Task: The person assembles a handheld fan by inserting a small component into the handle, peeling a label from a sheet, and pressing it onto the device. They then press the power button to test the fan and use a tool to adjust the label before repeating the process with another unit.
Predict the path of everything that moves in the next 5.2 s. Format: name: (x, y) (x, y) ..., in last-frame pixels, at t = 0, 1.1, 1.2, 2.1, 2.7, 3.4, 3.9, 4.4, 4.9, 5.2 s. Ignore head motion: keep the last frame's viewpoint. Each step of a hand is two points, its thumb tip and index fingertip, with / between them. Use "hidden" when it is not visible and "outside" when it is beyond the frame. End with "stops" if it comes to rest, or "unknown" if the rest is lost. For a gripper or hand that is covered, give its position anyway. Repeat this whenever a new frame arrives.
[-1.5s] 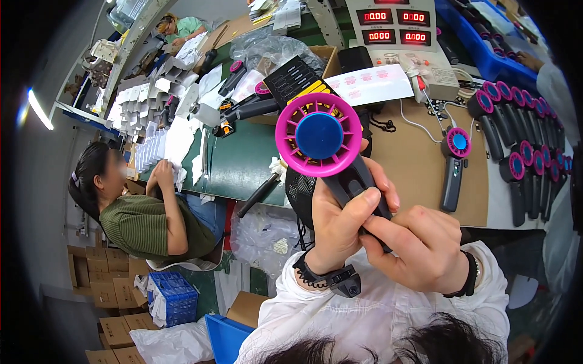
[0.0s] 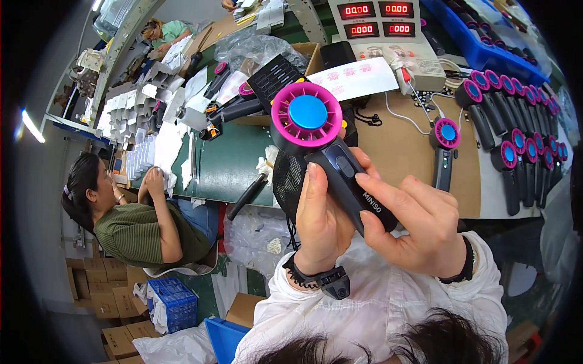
dark grey handheld fan with pink and blue head: (331, 155) (337, 161) (337, 160) (336, 161) (335, 163) (328, 174) (335, 163) (345, 152) stops
black MINISO label strip: (356, 183) (355, 181) (355, 181) (354, 182) (354, 184) (350, 201) (356, 197) (365, 180) (371, 172) (370, 171)
left hand: (303, 164)/(350, 148) (311, 171)/(352, 161) (311, 171)/(351, 161) (311, 171)/(353, 161) (310, 173)/(351, 160) (295, 189)/(341, 140) (300, 175)/(348, 137) (315, 162)/(364, 135) (321, 159)/(364, 132) (322, 161)/(360, 134)
right hand: (376, 211)/(370, 180) (374, 219)/(364, 184) (374, 219)/(364, 185) (373, 219)/(363, 186) (373, 221)/(363, 188) (373, 234)/(362, 211) (371, 233)/(368, 220) (383, 221)/(393, 210) (387, 212)/(398, 196) (391, 211)/(398, 191)

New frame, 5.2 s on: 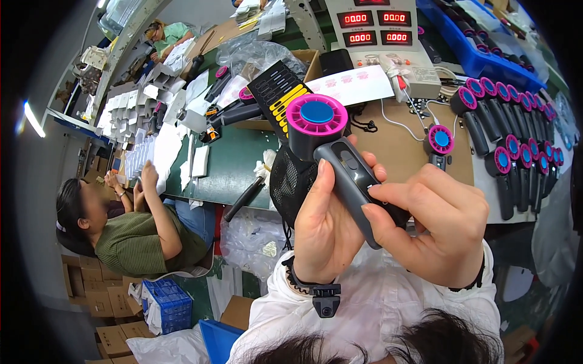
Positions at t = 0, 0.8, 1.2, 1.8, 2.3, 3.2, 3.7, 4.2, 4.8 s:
dark grey handheld fan with pink and blue head: (339, 154) (316, 163) (315, 164) (312, 169) (305, 174) (316, 158) (326, 165) (344, 157) (348, 165)
black MINISO label strip: (360, 173) (327, 207) (325, 210) (329, 221) (330, 213) (344, 186) (358, 192) (377, 189) (383, 208)
left hand: (316, 163)/(352, 138) (281, 167)/(342, 133) (280, 173)/(342, 135) (314, 201)/(334, 140) (333, 190)/(322, 137) (332, 203)/(341, 155) (353, 217)/(341, 151) (361, 215)/(335, 141) (372, 230)/(324, 128)
right hand: (380, 211)/(385, 191) (340, 252)/(335, 249) (339, 257)/(329, 252) (347, 254)/(330, 252) (346, 237)/(342, 231) (367, 221)/(364, 199) (385, 219)/(372, 187) (388, 212)/(379, 165) (389, 218)/(393, 171)

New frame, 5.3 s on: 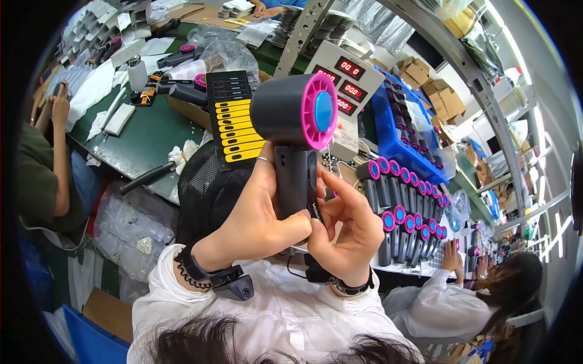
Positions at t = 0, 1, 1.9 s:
dark grey handheld fan with pink and blue head: (295, 155) (284, 171) (183, 171)
black MINISO label strip: (313, 196) (331, 168) (291, 187)
left hand: (307, 214)/(301, 134) (295, 187)/(299, 172) (179, 191)/(201, 154)
right hand: (316, 222)/(327, 175) (334, 201)/(337, 176) (299, 198)/(297, 179)

